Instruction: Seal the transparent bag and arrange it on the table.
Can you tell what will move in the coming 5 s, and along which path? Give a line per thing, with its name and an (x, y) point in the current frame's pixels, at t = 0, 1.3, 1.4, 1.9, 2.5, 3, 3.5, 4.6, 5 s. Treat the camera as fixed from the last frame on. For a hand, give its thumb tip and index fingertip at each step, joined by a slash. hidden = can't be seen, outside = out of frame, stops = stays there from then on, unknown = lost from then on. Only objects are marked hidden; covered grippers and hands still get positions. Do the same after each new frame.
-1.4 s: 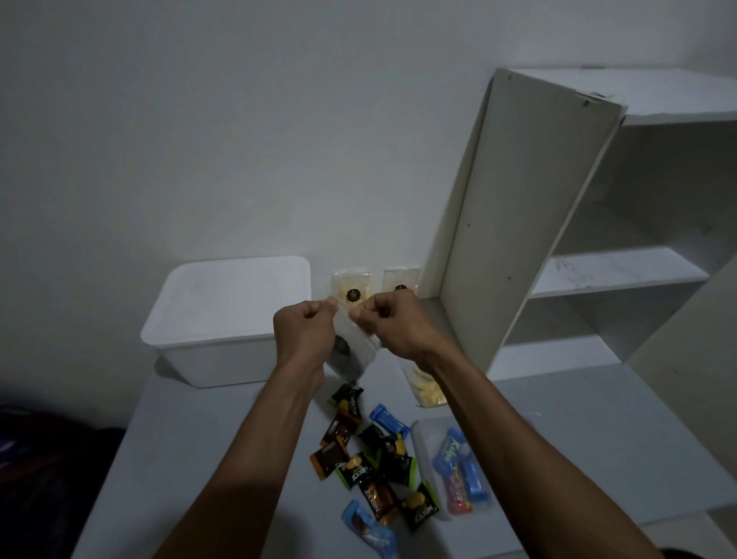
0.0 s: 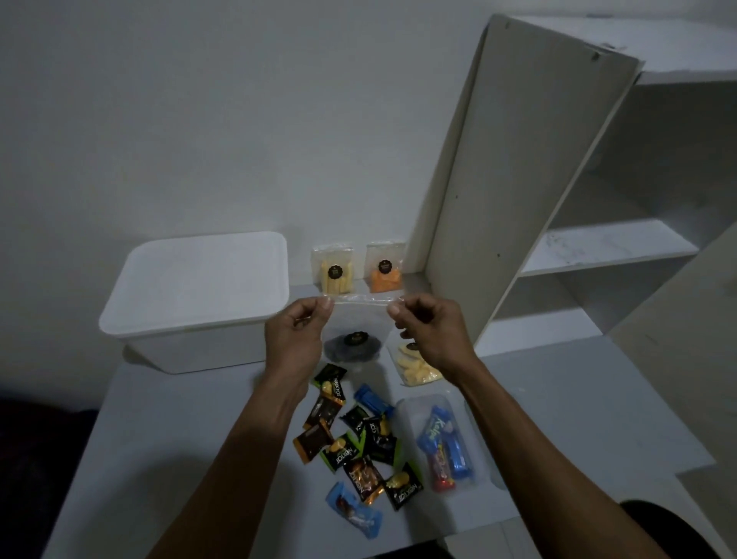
clear zip bag of dark snacks: (356, 332) (389, 285) (389, 286) (392, 279) stops
large clear zip bag of yellow sticks: (415, 357) (415, 357) (415, 357) (412, 356) (386, 316) (353, 289) (348, 309) (331, 310) (326, 311)
left hand: (329, 299)/(330, 299) (374, 243)/(375, 242) (375, 241)/(372, 241) (388, 323)/(371, 334) (361, 291)/(366, 293) (322, 246)/(326, 247) (313, 250)/(320, 252) (304, 258)/(308, 259) (307, 260)/(306, 257)
right hand: (393, 307)/(393, 311) (411, 246)/(412, 249) (411, 246)/(412, 247) (417, 323)/(425, 311) (401, 292)/(404, 289) (373, 257)/(380, 249) (329, 247)/(334, 248) (340, 257)/(343, 258) (345, 256)/(349, 258)

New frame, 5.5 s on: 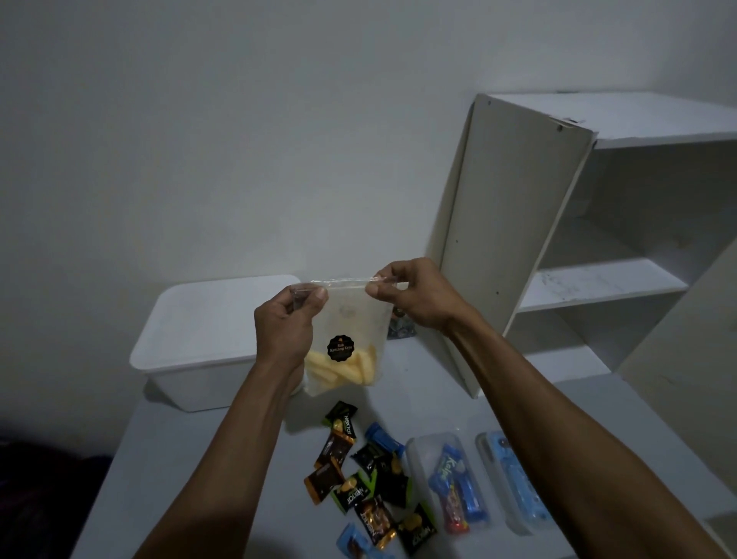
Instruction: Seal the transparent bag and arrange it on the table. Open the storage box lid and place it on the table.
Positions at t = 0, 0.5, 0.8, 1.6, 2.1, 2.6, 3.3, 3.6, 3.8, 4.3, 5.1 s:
large clear zip bag of yellow sticks: (342, 338) (346, 328) (353, 334) (365, 349) (357, 313) (351, 313) (345, 312) stops
white storage box lid: (215, 323) (215, 323) (215, 323) (215, 323) (215, 323) (215, 323) (215, 323) (215, 323) (215, 323) (215, 323) (233, 325)
left hand: (323, 291)/(322, 289) (325, 285)/(323, 284) (330, 291)/(330, 290) (337, 313)/(334, 313) (335, 287)/(332, 288) (331, 292)/(325, 293) (337, 289)/(320, 293) (333, 304)/(315, 305) (333, 322)/(316, 321) (243, 369)/(224, 365) (174, 336)/(154, 324)
right hand: (367, 286)/(373, 290) (376, 282)/(383, 288) (367, 283)/(372, 286) (401, 310)/(400, 310) (383, 284)/(384, 288) (373, 288)/(374, 290) (372, 290)/(377, 287) (378, 307)/(383, 299) (379, 321)/(379, 315) (311, 340)/(318, 326) (274, 316)/(304, 304)

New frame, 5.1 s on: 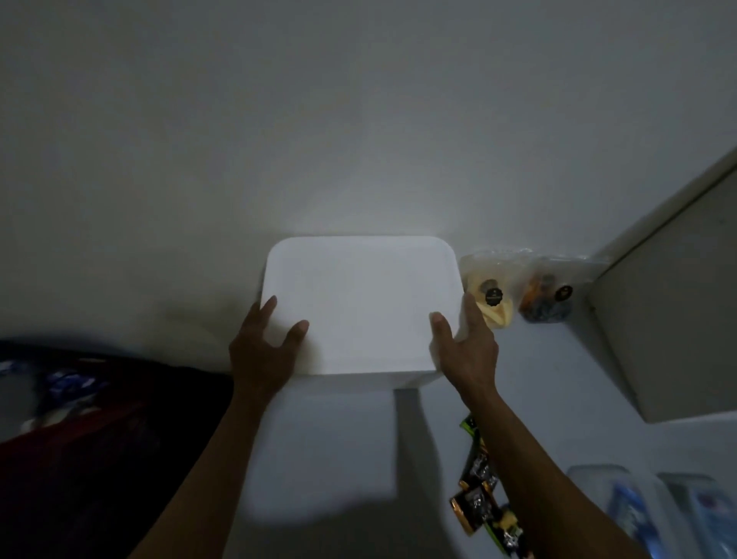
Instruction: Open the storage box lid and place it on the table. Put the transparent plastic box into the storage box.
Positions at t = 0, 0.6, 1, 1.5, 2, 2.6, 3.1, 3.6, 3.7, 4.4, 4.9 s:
white storage box lid: (363, 303) (366, 328) (350, 552) (330, 535) (320, 518) (321, 506) stops
clear plastic box of light blue packets: (705, 516) (705, 516) (705, 516) (705, 516) (705, 516) (705, 516) (705, 516) (705, 516) (705, 516) outside (669, 537)
clear plastic box of blue and red packets: (622, 513) (622, 513) (622, 513) (622, 513) (622, 513) (622, 513) (622, 513) (622, 513) (622, 513) (622, 513) (637, 546)
left hand: (303, 325)/(272, 300) (301, 366)/(251, 331) outside outside/(230, 536) outside/(226, 523) outside/(268, 514) outside/(523, 543) outside outside outside outside/(673, 549)
right hand: (438, 315)/(472, 295) (470, 350)/(515, 317) outside/(498, 528) outside/(443, 525) (388, 553)/(425, 516) outside/(457, 517) outside outside outside outside outside

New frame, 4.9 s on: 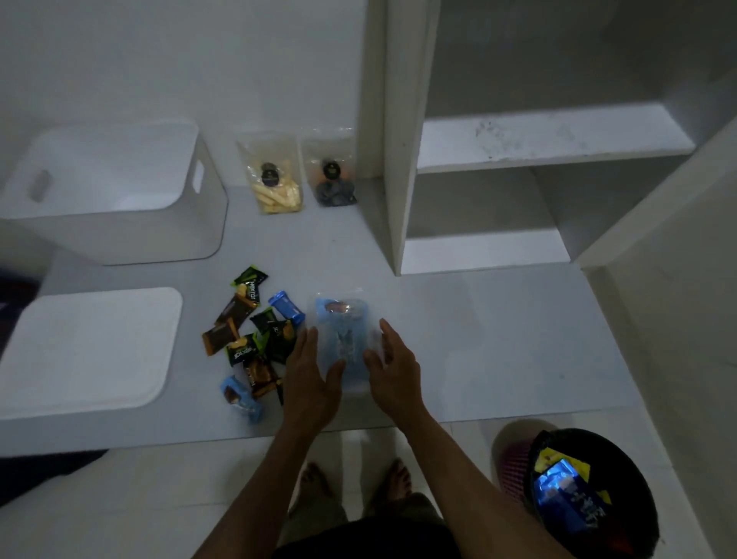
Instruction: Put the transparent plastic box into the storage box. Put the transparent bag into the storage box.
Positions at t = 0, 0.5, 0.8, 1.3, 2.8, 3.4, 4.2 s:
clear plastic box of light blue packets: (343, 335) (336, 336) (330, 332) (208, 321) (70, 156) (114, 194) (113, 198)
clear plastic box of blue and red packets: (325, 361) (332, 377) (337, 387) (228, 379) (93, 205) (124, 234) hidden
left hand: (341, 360)/(311, 328) (329, 344)/(298, 314) (321, 342)/(289, 315) (187, 327)/(151, 294) (39, 152)/(26, 129) (93, 196)/(73, 172) (34, 179)/(23, 158)
right hand: (371, 351)/(380, 323) (352, 343)/(377, 316) (346, 340)/(369, 310) (218, 324)/(250, 287) (63, 143)/(96, 128) (102, 200)/(135, 175) (70, 170)/(102, 156)

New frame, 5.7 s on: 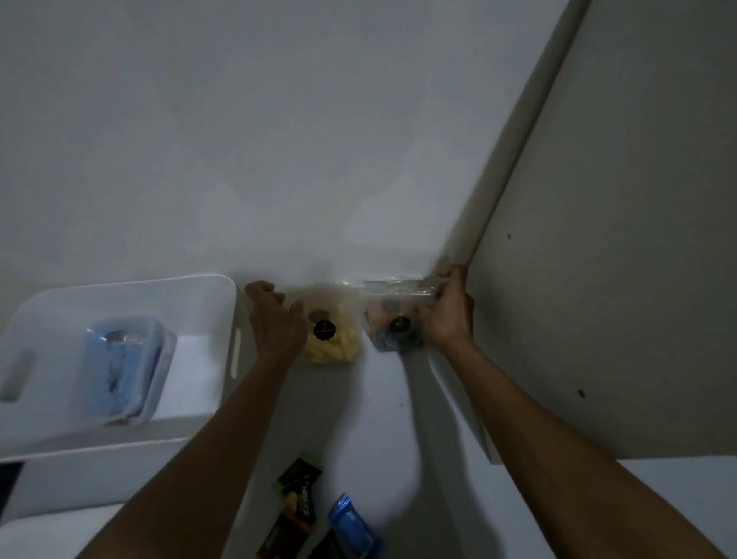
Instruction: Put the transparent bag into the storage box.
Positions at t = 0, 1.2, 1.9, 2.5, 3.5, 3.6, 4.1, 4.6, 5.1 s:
clear zip bag of dark snacks: (397, 316) (131, 339) (192, 352) (205, 339) stops
large clear zip bag of yellow sticks: (325, 326) (82, 302) (162, 323) (170, 323) hidden hidden hidden hidden hidden
small clear bag of yellow sticks: hidden (320, 314) (320, 314) (320, 314) (324, 311) (325, 313) (326, 318) (324, 319) (294, 310)
small clear bag of orange snacks: hidden (379, 313) (379, 313) (379, 313) (386, 305) (387, 307) (389, 308) (386, 316) (371, 297)
left hand: (297, 305)/(273, 291) (13, 229)/(24, 228) (154, 297)/(154, 296) (153, 285)/(147, 278) (305, 302)/(300, 291) (304, 301)/(299, 294) (310, 307)/(306, 306) (309, 313)/(308, 301) (269, 264)/(273, 268)
right hand: (421, 306)/(437, 277) (77, 281)/(95, 272) (174, 319)/(180, 319) (212, 310)/(221, 292) (403, 292)/(402, 285) (404, 293)/(406, 290) (418, 303)/(416, 292) (422, 302)/(416, 293) (381, 280)/(391, 271)

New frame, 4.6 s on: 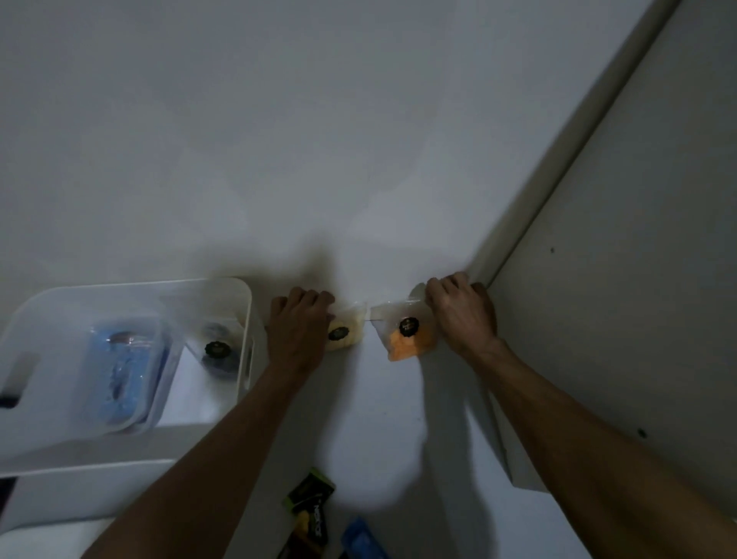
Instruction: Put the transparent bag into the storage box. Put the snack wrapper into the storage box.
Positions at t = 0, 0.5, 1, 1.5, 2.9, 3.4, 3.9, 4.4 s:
small clear bag of yellow sticks: (341, 330) (315, 325) (97, 316) (166, 354) hidden hidden hidden hidden
small clear bag of orange snacks: (407, 328) (398, 313) (58, 407) (165, 405) (211, 409) (211, 409) (211, 409) hidden
pile of wrapped snacks: (325, 524) (325, 524) (325, 524) (325, 524) (325, 524) outside (321, 554) (326, 531)
left hand: (325, 324)/(325, 310) (292, 275)/(294, 279) (66, 267)/(71, 270) (162, 342)/(164, 340) outside outside outside outside/(285, 556)
right hand: (446, 316)/(439, 306) (411, 296)/(420, 286) (55, 294)/(79, 290) (162, 365)/(176, 360) outside/(393, 556) outside outside outside/(339, 552)

